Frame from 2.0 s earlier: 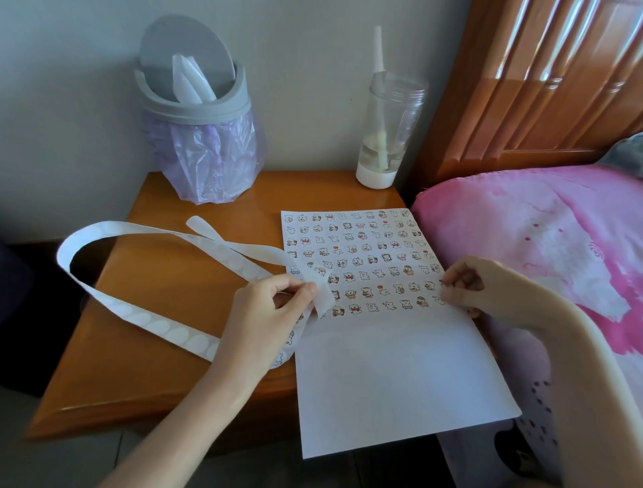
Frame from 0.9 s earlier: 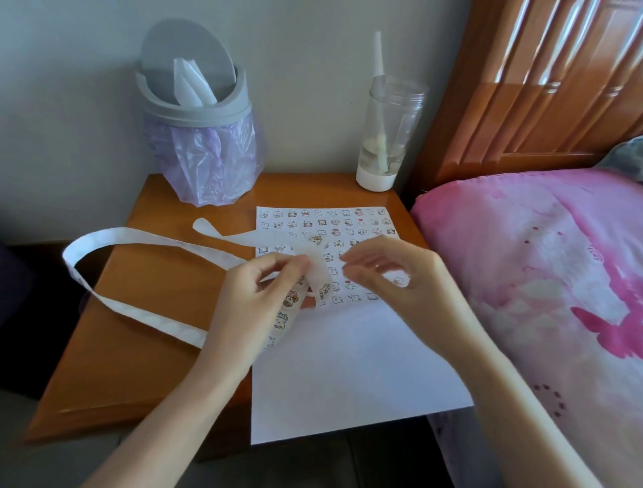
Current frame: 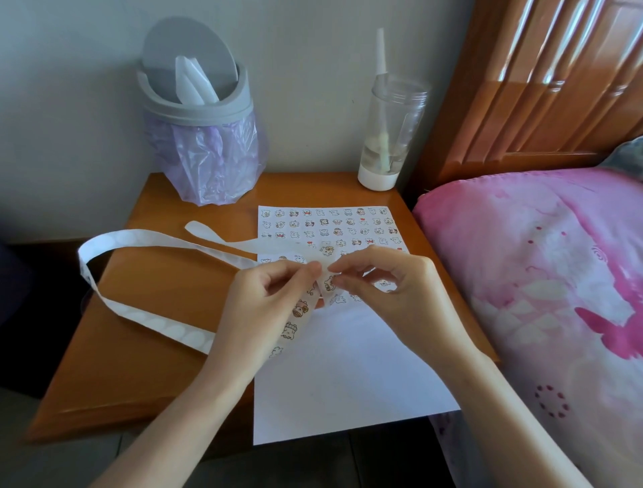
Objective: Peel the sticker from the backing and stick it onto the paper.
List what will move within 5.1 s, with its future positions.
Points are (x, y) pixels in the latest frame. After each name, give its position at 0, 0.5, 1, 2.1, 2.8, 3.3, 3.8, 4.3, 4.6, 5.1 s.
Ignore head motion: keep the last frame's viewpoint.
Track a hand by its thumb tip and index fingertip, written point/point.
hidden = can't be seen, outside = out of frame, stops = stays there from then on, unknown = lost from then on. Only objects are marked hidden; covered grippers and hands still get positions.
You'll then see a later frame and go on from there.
long white sticker backing strip: (148, 237) (147, 238) (148, 235) (140, 232) (135, 232) stops
small round cartoon sticker: (330, 284) (330, 284) (331, 289) (431, 290) (427, 293) (427, 295) (424, 295) (422, 290) stops
left hand: (322, 259)/(333, 273) (323, 261)/(333, 272) (318, 264)/(328, 276) (319, 280)/(323, 280) (318, 282)/(324, 285) stops
right hand: (335, 279)/(329, 268) (336, 281)/(331, 273) (333, 284)/(332, 281) (424, 282)/(425, 289) (422, 285)/(422, 290) (419, 288)/(422, 291) (417, 288)/(421, 292) (410, 293)/(420, 285) (420, 289)/(427, 277) (411, 291)/(421, 282)

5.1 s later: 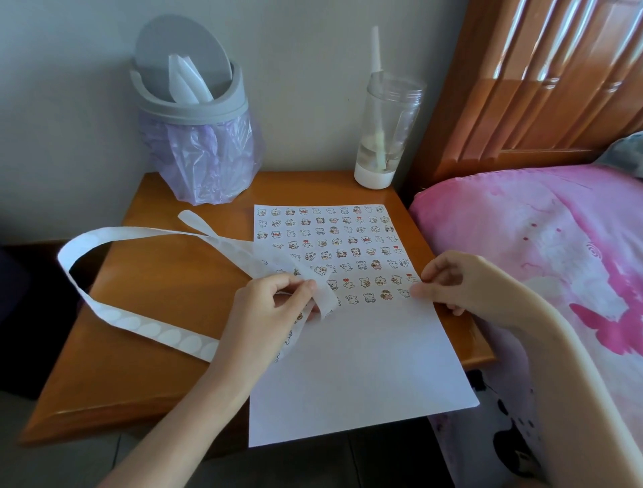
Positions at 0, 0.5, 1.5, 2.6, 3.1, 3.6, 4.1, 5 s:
long white sticker backing strip: (128, 232) (122, 234) (91, 229) (81, 228) (86, 228) (82, 226) stops
small round cartoon sticker: hidden hidden (279, 286) (270, 283) (273, 283) (288, 320) stops
left hand: (315, 281)/(323, 285) (297, 261)/(308, 269) (258, 241)/(278, 263) (262, 256)/(270, 268) (256, 255)/(264, 269) (254, 258)/(259, 263) stops
right hand: (407, 289)/(417, 280) (329, 299)/(332, 273) (285, 277)/(278, 268) (278, 274)/(273, 270) (274, 277)/(272, 277) (287, 311)/(287, 312) (286, 313)/(286, 315) (279, 309)/(294, 304)

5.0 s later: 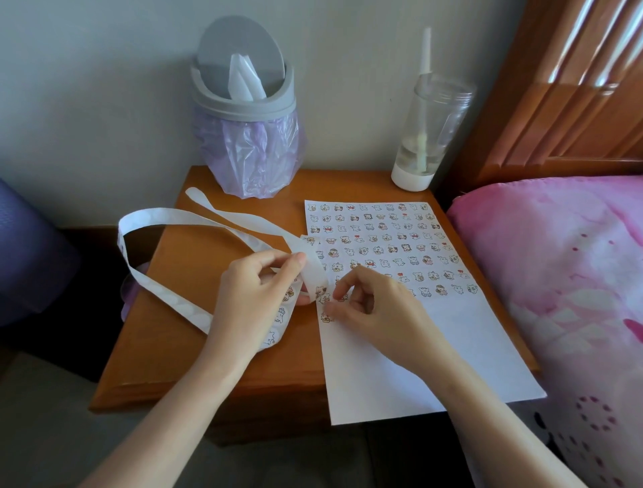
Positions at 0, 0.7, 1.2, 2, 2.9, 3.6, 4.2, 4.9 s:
small round cartoon sticker: (320, 293) (322, 290) (321, 287) (330, 285) (350, 313) (348, 314) (349, 311) (350, 307)
left hand: (304, 251)/(305, 259) (304, 253)/(307, 262) (304, 245)/(314, 256) (320, 256)/(326, 269) (312, 259)/(314, 262) (314, 260)/(314, 262) (315, 266)/(312, 266) (310, 247)/(315, 255)
right hand: (322, 303)/(336, 299) (318, 304)/(339, 294) (326, 285)/(320, 279) (332, 277)/(328, 275) (349, 302)/(351, 305) (345, 305)/(349, 306) (349, 300)/(359, 288) (338, 281)/(339, 267)

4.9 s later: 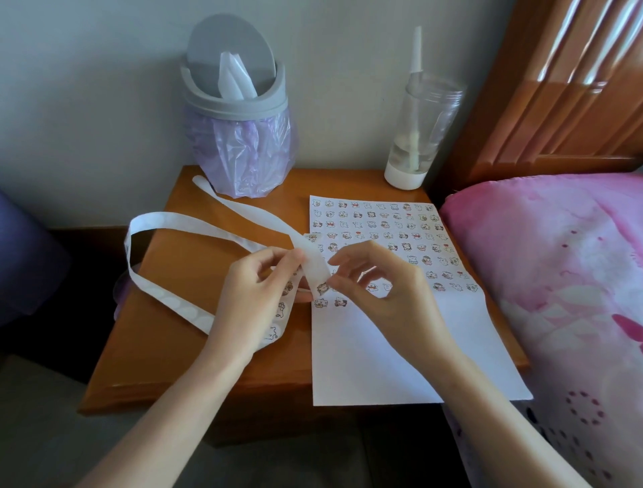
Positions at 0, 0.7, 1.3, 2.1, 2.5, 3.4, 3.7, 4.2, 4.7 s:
long white sticker backing strip: (151, 220) (159, 222) (160, 220) (158, 216) (158, 216) (158, 215) (161, 213) (163, 220) (177, 225)
small round cartoon sticker: (323, 288) (329, 285) (342, 273) (359, 304) stops
left hand: (301, 246)/(307, 254) (312, 249)/(326, 268) (314, 257)/(317, 267) (316, 266)/(314, 266) (316, 267)/(315, 268) (316, 274)/(315, 276) (320, 278)/(316, 279) (317, 262)/(317, 265) (312, 238)/(331, 258)
right hand: (329, 280)/(330, 265) (332, 280)/(328, 276) (347, 264)/(345, 267) (355, 297)/(358, 298) (356, 297)/(357, 297) (344, 299)/(364, 281) (358, 295)/(366, 281) (353, 270)/(355, 274) (342, 275)/(339, 268)

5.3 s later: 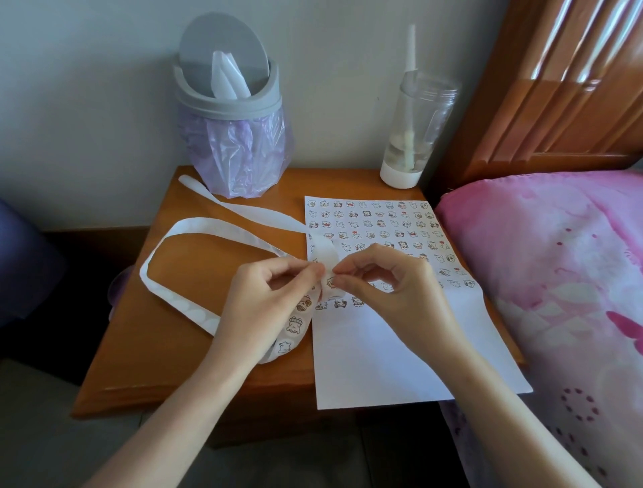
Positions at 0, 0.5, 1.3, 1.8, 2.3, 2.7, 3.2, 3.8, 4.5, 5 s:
small round cartoon sticker: (333, 283) (331, 283) (379, 302) (375, 304) (375, 305) (373, 306) (373, 306) hidden hidden (375, 305)
left hand: (324, 262)/(331, 264) (323, 264)/(333, 268) (315, 270)/(317, 264) (315, 271)/(317, 268) (315, 272)/(317, 267) (316, 272)/(318, 267) (317, 273)/(321, 271) (316, 274)/(318, 271) (316, 272)/(318, 270) (308, 252)/(317, 259)
right hand: (334, 280)/(333, 271) (334, 281)/(332, 274) (376, 294)/(377, 292) (371, 296)/(373, 297) (369, 296)/(373, 298) (370, 299)/(373, 298) (362, 296)/(379, 281) (369, 306)/(378, 283) (350, 305)/(376, 280) (348, 270)/(345, 267)

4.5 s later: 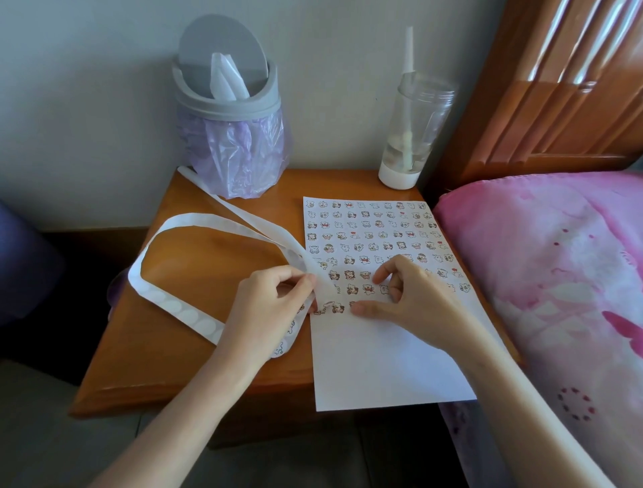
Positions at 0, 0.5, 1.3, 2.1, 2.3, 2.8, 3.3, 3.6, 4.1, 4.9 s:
long white sticker backing strip: (172, 221) (180, 228) (189, 232) (184, 229) stops
small round cartoon sticker: hidden (331, 285) (339, 285) (395, 299) (393, 303) stops
left hand: (314, 272)/(317, 270) (306, 252)/(315, 259) (329, 265)/(336, 275) (321, 272)/(325, 271) (322, 273)/(323, 270) (321, 274)/(322, 270) (322, 275)/(325, 273) (322, 275)/(325, 274) (323, 278)/(323, 277) (319, 271)/(323, 272)
right hand: (348, 305)/(374, 280) (345, 270)/(342, 267) (341, 280)/(338, 277) (391, 289)/(394, 293) (389, 293)/(389, 294) (389, 293)/(390, 296) (384, 294)/(388, 299) (382, 295)/(386, 299) (376, 302)/(395, 286) (387, 271)/(390, 276)

